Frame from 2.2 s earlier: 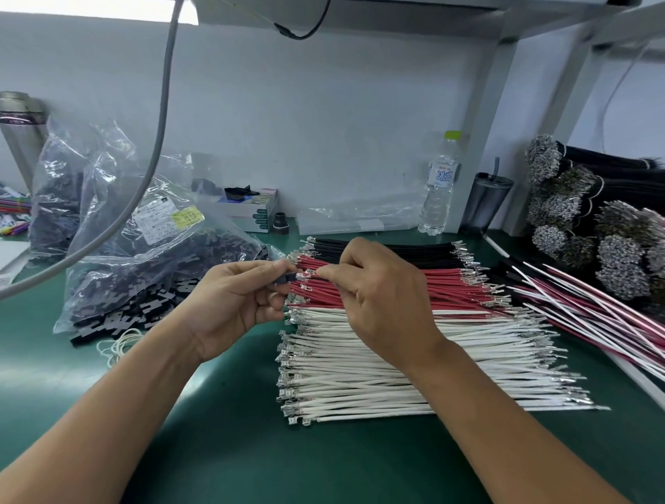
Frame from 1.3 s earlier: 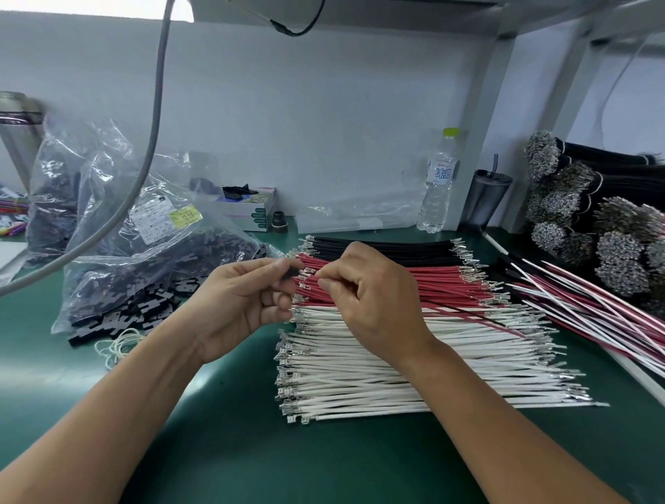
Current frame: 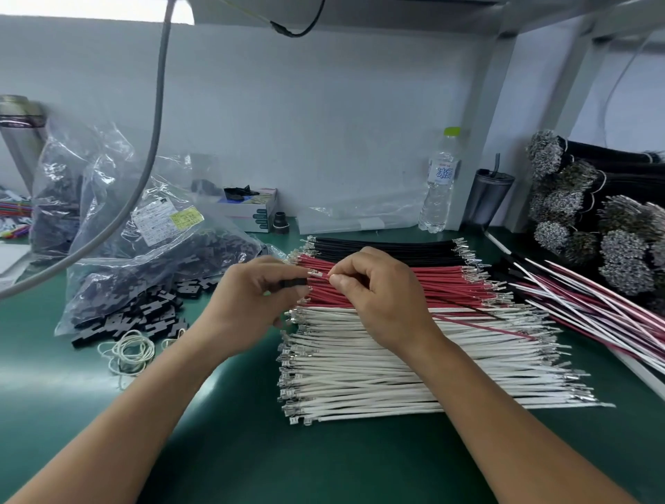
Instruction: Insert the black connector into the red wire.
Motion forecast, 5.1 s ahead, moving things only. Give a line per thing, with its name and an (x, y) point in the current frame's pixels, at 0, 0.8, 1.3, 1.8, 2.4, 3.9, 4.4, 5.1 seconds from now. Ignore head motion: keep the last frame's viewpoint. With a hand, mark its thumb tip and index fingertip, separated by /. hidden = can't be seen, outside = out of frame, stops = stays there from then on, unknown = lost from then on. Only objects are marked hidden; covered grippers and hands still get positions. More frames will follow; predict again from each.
black connector housing: (292, 283) (294, 276) (295, 275) (300, 285) (302, 285) (302, 285) (309, 290) (305, 298)
red wire: (436, 317) (438, 314) (444, 307) (437, 317) (438, 314) (442, 310) (440, 310) (457, 332)
left hand: (305, 290)/(311, 273) (305, 285)/(309, 271) (306, 284)/(311, 270) (312, 297)/(319, 280) (317, 299)/(320, 282) (315, 299)/(317, 281) (318, 305)/(322, 284) (318, 312)/(321, 294)
right hand: (332, 275)/(330, 280) (333, 275)/(332, 282) (334, 278)/(331, 278) (328, 289)/(324, 289) (324, 290)/(329, 293) (331, 289)/(334, 288) (328, 288)/(329, 285) (333, 301)/(330, 301)

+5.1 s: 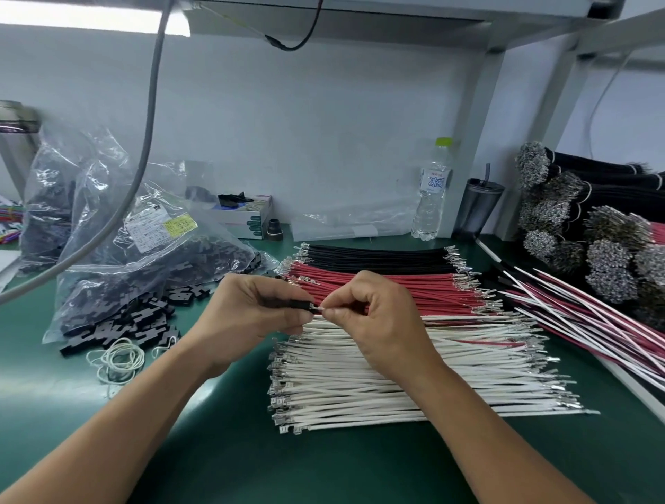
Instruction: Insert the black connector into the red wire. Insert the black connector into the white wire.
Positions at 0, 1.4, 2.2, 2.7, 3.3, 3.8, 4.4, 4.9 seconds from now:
black connector housing: (297, 306) (298, 288) hidden hidden hidden hidden hidden hidden
black connector housing: hidden hidden hidden hidden (233, 294) (230, 284) (277, 274) (301, 289)
red wire: (447, 340) (440, 318) hidden hidden hidden hidden hidden hidden
white wire: (436, 348) (438, 326) (584, 275) hidden hidden hidden hidden hidden
black wire: hidden hidden hidden hidden hidden hidden (466, 286) (454, 310)
left hand: (311, 320)/(314, 302) (306, 302)/(309, 286) (211, 288)/(202, 290) (199, 291)/(200, 296) (252, 297)/(239, 285) (246, 278)/(248, 269) (284, 285)/(285, 264) (307, 303)/(309, 280)
right hand: (326, 309)/(323, 308) (327, 279)/(334, 283) (621, 299)/(613, 292) (460, 259)/(452, 252) (344, 261)/(340, 261) (343, 254)/(339, 251) (365, 272)/(365, 268) (347, 289)/(343, 286)

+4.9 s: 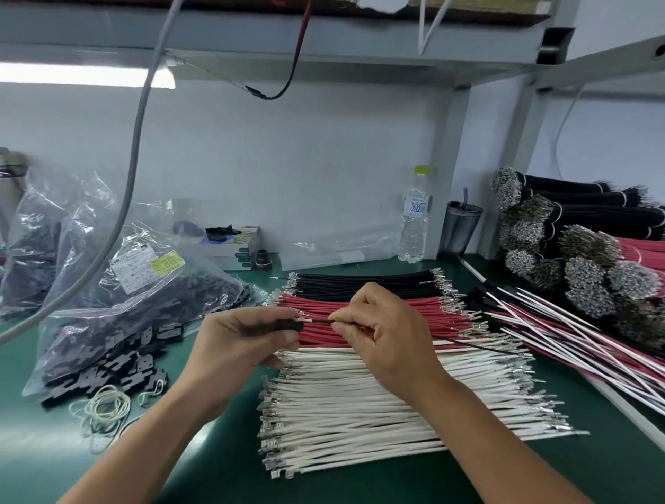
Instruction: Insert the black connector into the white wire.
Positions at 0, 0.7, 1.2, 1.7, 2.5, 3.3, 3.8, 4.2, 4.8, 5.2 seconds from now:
black connector housing: (288, 325) (287, 325) (283, 330) (292, 335) (273, 307) (250, 292) (247, 293) (280, 314) (287, 320) (289, 324)
black wire: (439, 339) (439, 327) (432, 337) (426, 344) (426, 320) (357, 262) (359, 263) (410, 299) (434, 332) (437, 335)
red wire: hidden hidden hidden hidden hidden (328, 295) (367, 209) (444, 354) (446, 361) (444, 360)
left hand: (294, 339)/(296, 315) (292, 338)/(295, 316) (294, 345)/(296, 324) (300, 348)/(302, 327) (280, 314)/(281, 302) (247, 296)/(251, 283) (242, 292)/(250, 288) (274, 305)/(289, 307) (279, 314)/(296, 315) (281, 317)/(297, 317)
right hand: (333, 322)/(330, 320) (335, 322)/(332, 316) (327, 333)/(324, 326) (323, 337)/(319, 330) (327, 307)/(324, 305) (336, 295)/(321, 294) (371, 223)/(355, 203) (334, 315)/(327, 316) (337, 321)/(337, 330) (333, 323)/(343, 337)

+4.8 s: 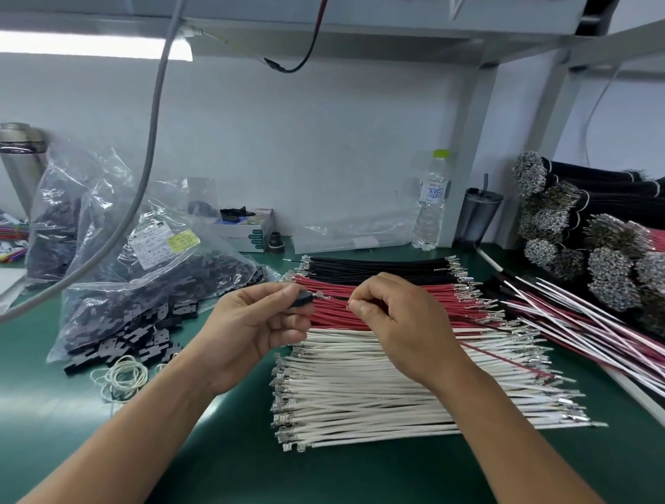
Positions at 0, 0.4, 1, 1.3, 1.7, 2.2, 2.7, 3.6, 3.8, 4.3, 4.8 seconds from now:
black connector housing: (301, 298) (303, 302) (306, 304) (306, 304) (308, 312) (315, 322) (311, 321) (295, 300) stops
black wire: (451, 316) (454, 319) (451, 317) (450, 319) (450, 327) (451, 337) (451, 347) (413, 320) (406, 314) hidden hidden
red wire: (462, 345) (461, 344) (463, 346) (464, 345) (462, 341) (452, 345) (451, 350) (446, 334) (421, 328) (421, 327) (439, 337)
left hand: (294, 292)/(310, 294) (295, 295)/(311, 296) (297, 298)/(314, 298) (296, 297)/(313, 298) (304, 308)/(313, 308) (310, 321)/(315, 315) (314, 328)/(315, 316) (305, 310)/(308, 303) stops
right hand: (351, 301)/(351, 310) (347, 303)/(357, 317) (347, 302)/(356, 316) (349, 305)/(356, 316) (347, 312)/(355, 325) (332, 316)/(348, 328) (329, 320)/(342, 327) (320, 342)/(326, 336) (315, 367)/(317, 366) (318, 345)/(325, 351) (330, 331)/(319, 326)

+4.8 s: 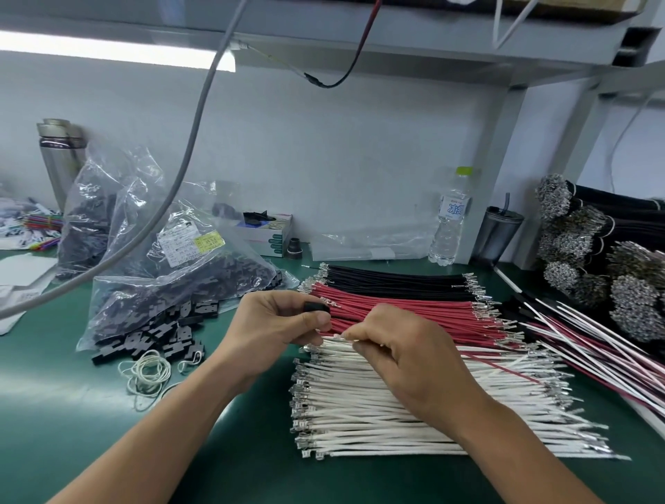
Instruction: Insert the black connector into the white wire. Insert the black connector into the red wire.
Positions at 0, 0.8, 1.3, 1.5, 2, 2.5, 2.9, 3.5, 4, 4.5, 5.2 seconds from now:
black connector housing: (316, 308) (323, 307) (325, 314) (328, 317) (328, 324) (358, 232) hidden hidden hidden hidden hidden
red wire: (462, 354) (471, 351) (468, 355) (457, 358) (457, 357) (437, 269) hidden hidden hidden hidden hidden
white wire: (473, 381) (471, 369) (470, 373) (462, 372) (464, 376) (471, 285) (626, 334) hidden hidden hidden hidden
handful of black connectors: hidden hidden hidden hidden hidden hidden hidden (224, 288) (222, 277) (218, 288) (182, 321)
left hand: (328, 318)/(328, 309) (333, 321)/(336, 306) (338, 331)/(340, 317) (341, 336)/(345, 323) (339, 338)/(344, 329) (300, 283)/(307, 270) (257, 310)/(255, 303) (235, 300)/(204, 278) (233, 272)/(202, 277) (261, 294)/(242, 277) (249, 299)/(248, 305)
right hand: (353, 341)/(342, 335) (361, 317)/(357, 311) (363, 316)/(361, 313) (355, 322)/(352, 318) (350, 328)/(358, 333) (450, 279)/(449, 281) (655, 363)/(658, 365) (391, 285)/(381, 277) (364, 279)/(363, 278) (361, 284)/(355, 277) (368, 275)/(364, 273)

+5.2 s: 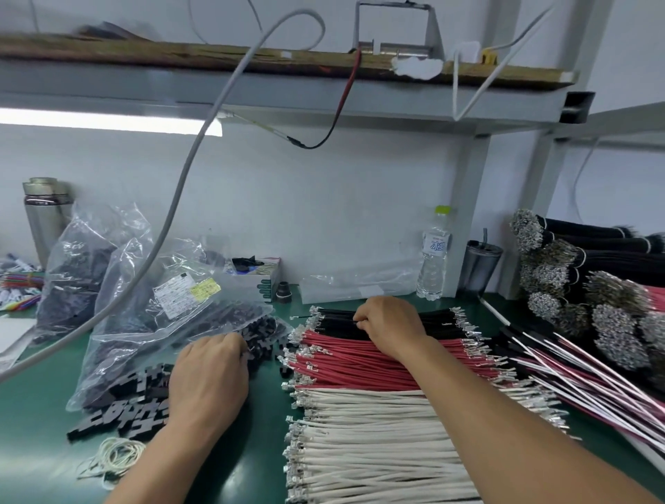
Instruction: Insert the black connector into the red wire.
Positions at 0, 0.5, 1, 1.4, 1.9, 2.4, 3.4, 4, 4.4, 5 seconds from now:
black connector housing: hidden (246, 349) (247, 337) (303, 339) (318, 356) (322, 367) (297, 338) (286, 333) (312, 350) (325, 357)
black wire: hidden (424, 312) (415, 213) (358, 334) (355, 355) (351, 368) (440, 357) (390, 319) (411, 333) (421, 330)
red wire: hidden hidden hidden hidden hidden hidden hidden (340, 347) (445, 381) (450, 383)
left hand: (239, 353)/(239, 359) (254, 355)/(253, 331) (266, 337)/(258, 324) (309, 353)/(310, 330) (324, 372)/(323, 351) (328, 381)/(329, 359) (305, 342)/(301, 332) (290, 338)/(285, 322) (309, 346)/(314, 343) (320, 350)/(328, 354)
right hand: (359, 318)/(355, 316) (357, 310)/(358, 305) (419, 218)/(405, 209) (370, 338)/(359, 326) (368, 356)/(359, 350) (359, 363)/(352, 367) (347, 351)/(342, 349) (354, 342)/(345, 346) (354, 360)/(349, 360) (351, 362)/(347, 356)

